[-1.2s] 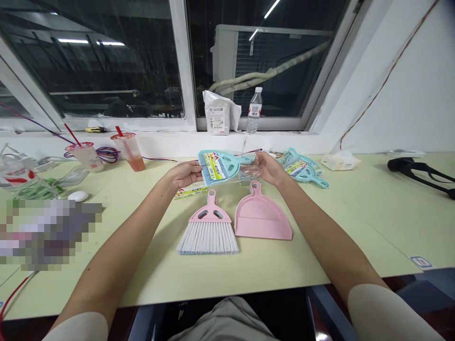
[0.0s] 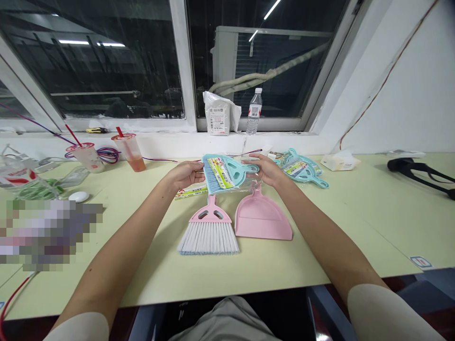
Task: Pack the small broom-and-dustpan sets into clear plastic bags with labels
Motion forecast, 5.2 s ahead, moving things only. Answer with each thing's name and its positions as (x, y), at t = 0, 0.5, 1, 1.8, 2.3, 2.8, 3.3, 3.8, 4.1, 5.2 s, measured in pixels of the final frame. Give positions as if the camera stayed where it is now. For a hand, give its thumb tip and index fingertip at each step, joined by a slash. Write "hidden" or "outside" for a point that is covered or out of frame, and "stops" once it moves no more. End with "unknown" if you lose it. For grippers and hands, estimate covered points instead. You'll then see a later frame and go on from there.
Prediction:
teal broom-and-dustpan set with label: (226, 172) (229, 169) (225, 170) (223, 172) (224, 173) (223, 174) (225, 173) (227, 172) (228, 172) (219, 164)
clear plastic bag: (233, 175) (232, 172) (227, 173) (226, 174) (226, 175) (226, 176) (227, 175) (229, 174) (229, 174) (219, 166)
left hand: (205, 166)/(208, 165) (201, 163)/(198, 163) (212, 171)/(205, 171) (205, 174)/(202, 164) (205, 168)/(202, 168) (203, 171)/(204, 163) (206, 168)/(208, 161) (210, 181)/(209, 162) (211, 184)/(208, 161) (202, 161)/(200, 160)
right hand: (249, 162)/(250, 156) (252, 164)/(249, 164) (243, 164)/(242, 165) (244, 166)/(242, 166) (243, 166)/(241, 167) (244, 166)/(240, 167) (244, 166)/(242, 167) (248, 166)/(245, 165) (250, 166)/(246, 166) (240, 169)/(240, 168)

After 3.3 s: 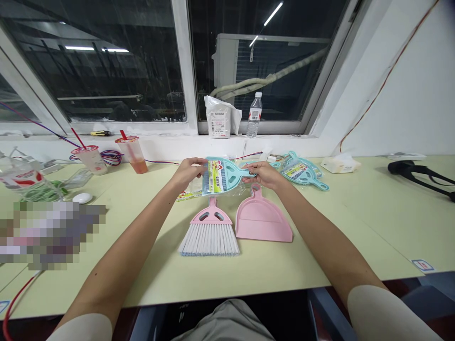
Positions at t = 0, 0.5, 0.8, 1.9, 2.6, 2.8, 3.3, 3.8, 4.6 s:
teal broom-and-dustpan set with label: (225, 175) (228, 174) (229, 174) (220, 166) (231, 186) (231, 184) (234, 185) (232, 192) (233, 190)
clear plastic bag: (227, 177) (229, 176) (229, 176) (220, 168) (231, 186) (231, 184) (234, 185) (232, 192) (233, 190)
left hand: (208, 170)/(209, 163) (211, 183)/(210, 164) (212, 185)/(209, 163) (203, 163)/(202, 162) (215, 168)/(213, 166) (212, 162)/(213, 163) (212, 164)/(213, 172) (219, 174)/(213, 172) (217, 172)/(215, 168)

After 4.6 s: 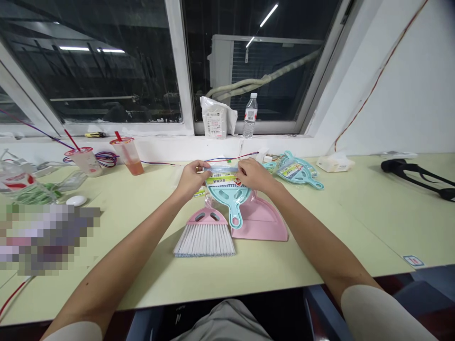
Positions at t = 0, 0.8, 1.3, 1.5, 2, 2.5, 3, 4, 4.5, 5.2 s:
teal broom-and-dustpan set with label: (228, 190) (227, 179) (225, 161) (224, 157) (250, 164) (295, 193) (291, 203) (304, 224) stops
clear plastic bag: (228, 190) (227, 179) (225, 163) (224, 159) (250, 166) (295, 195) (291, 204) (306, 225) stops
pink dustpan: (261, 219) (261, 219) (261, 219) (261, 219) (261, 219) (261, 219) (261, 219) (258, 219) (259, 217) (264, 204)
left hand: (213, 173)/(210, 168) (204, 161)/(204, 160) (201, 158)/(197, 159) (204, 160)/(197, 161) (212, 175)/(211, 168) (192, 178)/(196, 176) (178, 188)/(183, 187) (186, 199)/(185, 203) (173, 184)/(175, 180) (187, 190)/(187, 193)
right hand: (241, 172)/(241, 175) (248, 155)/(246, 161) (254, 146)/(249, 157) (245, 156)/(245, 154) (270, 164)/(264, 153) (313, 193)/(306, 182) (310, 199)/(298, 188) (259, 199)/(262, 189) (262, 197)/(257, 190) (268, 187)/(272, 193)

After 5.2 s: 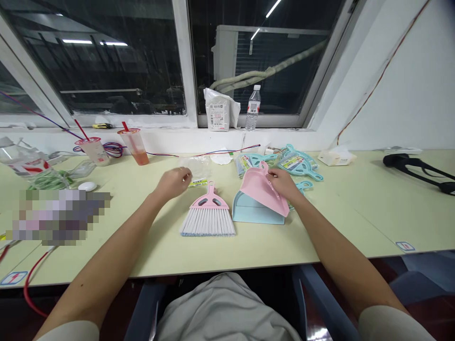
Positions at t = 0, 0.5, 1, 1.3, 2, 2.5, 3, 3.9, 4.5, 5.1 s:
pink dustpan: (263, 189) (256, 192) (254, 193) (256, 207) (237, 211) (237, 213) (238, 211) (246, 193) (247, 190) (245, 194)
pink hand broom with white bristles: (209, 210) (209, 210) (207, 205) (230, 207) (236, 208) (236, 210) (237, 207) (245, 189) stops
yellow-green paper label: (198, 183) (198, 183) (198, 183) (198, 183) (198, 183) (198, 183) (198, 183) (188, 183) (243, 199) (239, 198)
left hand: (191, 177)/(191, 180) (205, 199)/(203, 200) (205, 190)/(204, 195) (222, 191)/(220, 196) (233, 193)/(230, 202) (232, 196)/(225, 203) (225, 186)/(224, 191) (176, 186)/(169, 186) (232, 189)/(224, 189) (227, 188)/(221, 187)
right hand: (268, 176)/(271, 181) (263, 176)/(263, 178) (261, 176)/(259, 177) (244, 183)/(243, 187) (237, 190)/(238, 191) (237, 193)/(238, 193) (239, 190)/(241, 188) (252, 180)/(252, 178) (251, 181)/(251, 177) (249, 184)/(249, 180)

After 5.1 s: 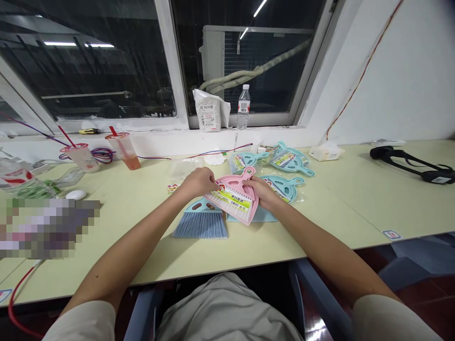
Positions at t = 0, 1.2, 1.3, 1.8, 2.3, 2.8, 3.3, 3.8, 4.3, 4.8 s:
pink dustpan: (237, 194) (193, 165) (189, 163) (171, 157) (175, 161) (188, 169) stops
pink hand broom with white bristles: (237, 190) (192, 164) (188, 162) (171, 156) (175, 160) (188, 169) stops
yellow-green paper label: (232, 199) (182, 165) (178, 163) (161, 157) (165, 161) (179, 170) stops
clear plastic bag: (184, 170) (184, 170) (184, 170) (184, 170) (195, 169) (227, 164) (227, 161) (226, 163) (223, 160) (216, 164)
left hand: (219, 190)/(213, 189) (174, 167)/(179, 163) (169, 165)/(173, 160) (153, 163)/(154, 157) (159, 165)/(160, 160) (171, 170)/(174, 166) stops
right hand: (241, 184)/(241, 180) (208, 156)/(207, 158) (211, 153)/(208, 157) (191, 168)/(198, 162) (209, 158)/(210, 155) (244, 152)/(245, 143) (243, 151)/(244, 139) (240, 158)/(238, 146) (240, 155)/(239, 144) (233, 162)/(229, 152)

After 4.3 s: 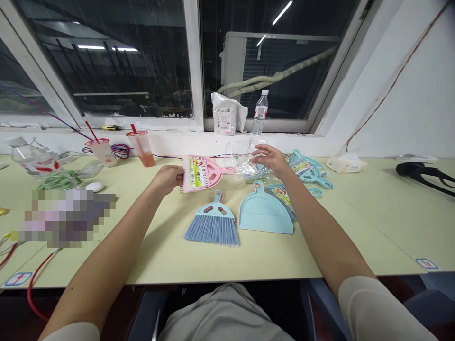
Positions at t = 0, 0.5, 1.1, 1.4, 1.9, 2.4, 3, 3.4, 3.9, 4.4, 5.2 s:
pink dustpan: (205, 172) (205, 171) (209, 170) (213, 171) (219, 170) (219, 174) (224, 165) (213, 170) (227, 194) (228, 188) (230, 202)
pink hand broom with white bristles: (205, 172) (206, 171) (209, 170) (213, 170) (219, 170) (219, 173) (224, 165) (213, 169) (226, 192) (227, 185) (228, 199)
yellow-green paper label: (196, 172) (197, 170) (200, 170) (203, 171) (209, 173) (209, 175) (216, 165) (203, 170) (219, 184) (222, 177) (215, 186)
clear plastic bag: (245, 164) (236, 168) (234, 170) (233, 171) (231, 171) (226, 175) (224, 167) (212, 172) (225, 192) (227, 188) (229, 200)
left hand: (188, 172)/(190, 169) (187, 171)/(191, 168) (191, 172)/(195, 169) (194, 174)/(198, 169) (200, 170)/(205, 169) (200, 175)/(201, 172) (189, 159)/(192, 165) (194, 171)/(191, 166) (210, 179)/(209, 174) (206, 175)/(209, 177) (212, 181)/(212, 178)
right hand: (258, 160)/(257, 148) (249, 167)/(246, 156) (251, 166)/(241, 154) (249, 165)/(240, 154) (241, 158)/(240, 158) (243, 164)/(240, 158) (249, 164)/(247, 158) (238, 172)/(235, 166) (236, 177)/(230, 168) (236, 170)/(239, 170) (220, 181)/(212, 184)

